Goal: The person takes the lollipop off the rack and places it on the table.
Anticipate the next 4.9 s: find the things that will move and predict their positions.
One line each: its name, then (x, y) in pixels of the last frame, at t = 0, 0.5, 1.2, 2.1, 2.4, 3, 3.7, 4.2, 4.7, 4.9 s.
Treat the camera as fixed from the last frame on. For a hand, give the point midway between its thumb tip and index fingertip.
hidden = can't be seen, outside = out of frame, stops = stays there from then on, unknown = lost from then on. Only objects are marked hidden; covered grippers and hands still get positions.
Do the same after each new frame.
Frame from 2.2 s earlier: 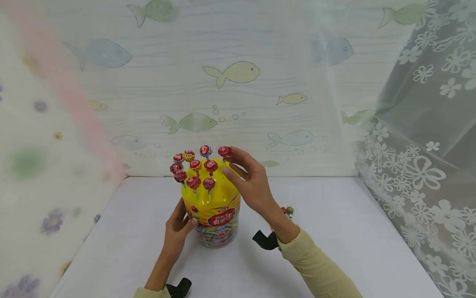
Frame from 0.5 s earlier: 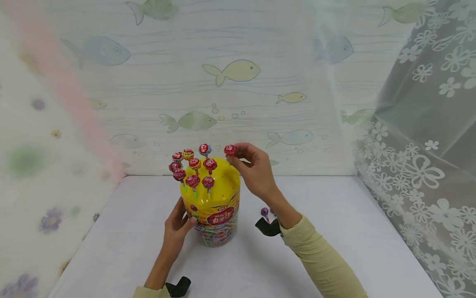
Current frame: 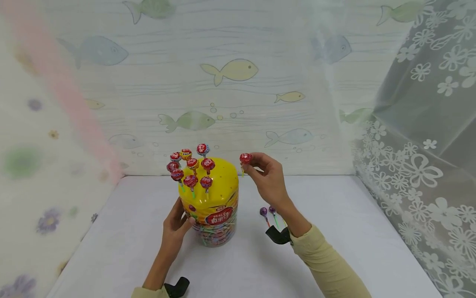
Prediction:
red lollipop with yellow stick: (245, 160) (262, 173) (280, 196) (291, 208) (295, 209) (295, 209) (298, 210) hidden hidden hidden
right hand: (241, 163) (258, 177) (276, 199) (289, 211) (293, 212) (295, 213) (297, 214) (271, 209) (235, 188) (223, 176)

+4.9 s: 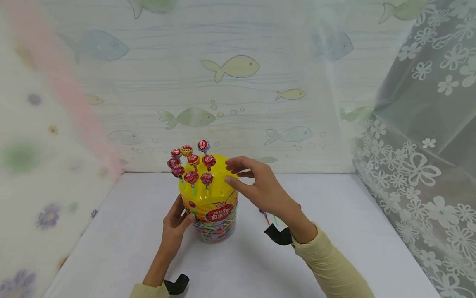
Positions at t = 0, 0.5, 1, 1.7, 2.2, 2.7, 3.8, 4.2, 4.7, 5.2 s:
red lollipop with yellow stick: (208, 162) (208, 162) (206, 162) (207, 163) (210, 157) (219, 155) (254, 174) (269, 182) (286, 195) (296, 203)
right hand: (224, 173) (207, 165) (207, 164) (205, 166) (208, 161) (218, 159) (250, 178) (266, 186) (283, 199) (293, 207)

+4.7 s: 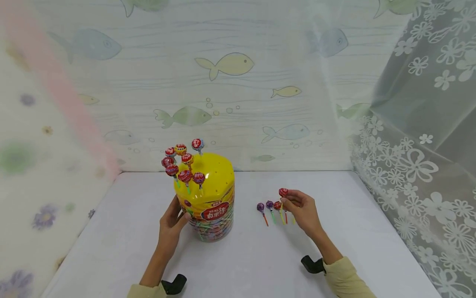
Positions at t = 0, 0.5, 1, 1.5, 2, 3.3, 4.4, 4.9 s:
red lollipop with yellow stick: (283, 194) (293, 202) (298, 203) (302, 205) (300, 205) hidden (297, 205) (297, 205)
right hand: (280, 197) (290, 205) (296, 207) (301, 208) (299, 209) (281, 205) (227, 190) (200, 182)

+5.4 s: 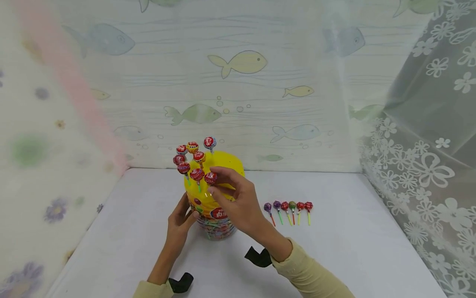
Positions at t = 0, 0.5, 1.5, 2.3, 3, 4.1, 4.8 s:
dark magenta lollipop with yellow-green stick: (210, 179) (210, 178) (228, 173) (258, 189) (286, 205) (310, 205) (317, 203)
right hand: (207, 180) (208, 180) (226, 176) (256, 190) (283, 207) (308, 211) (314, 205)

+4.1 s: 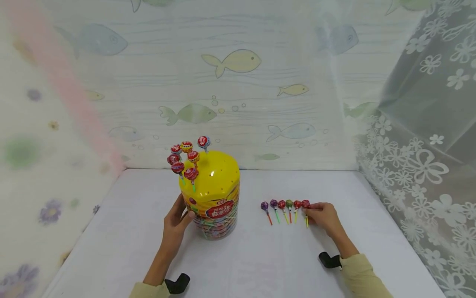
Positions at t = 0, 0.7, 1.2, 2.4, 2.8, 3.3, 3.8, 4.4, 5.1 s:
right hand: (304, 209) (311, 203) (314, 208) (312, 210) (314, 207) (311, 186) (264, 173) (216, 170) (199, 171)

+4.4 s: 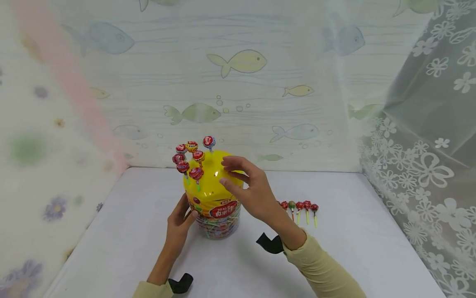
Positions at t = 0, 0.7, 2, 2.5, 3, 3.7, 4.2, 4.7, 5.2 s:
red lollipop with green stick: (196, 174) (196, 174) (199, 167) (229, 171) (262, 186) (277, 212) (277, 220) (278, 223) (280, 223)
right hand: (221, 170) (203, 171) (197, 169) (227, 172) (258, 187) (274, 214) (275, 222) (277, 219) (280, 194)

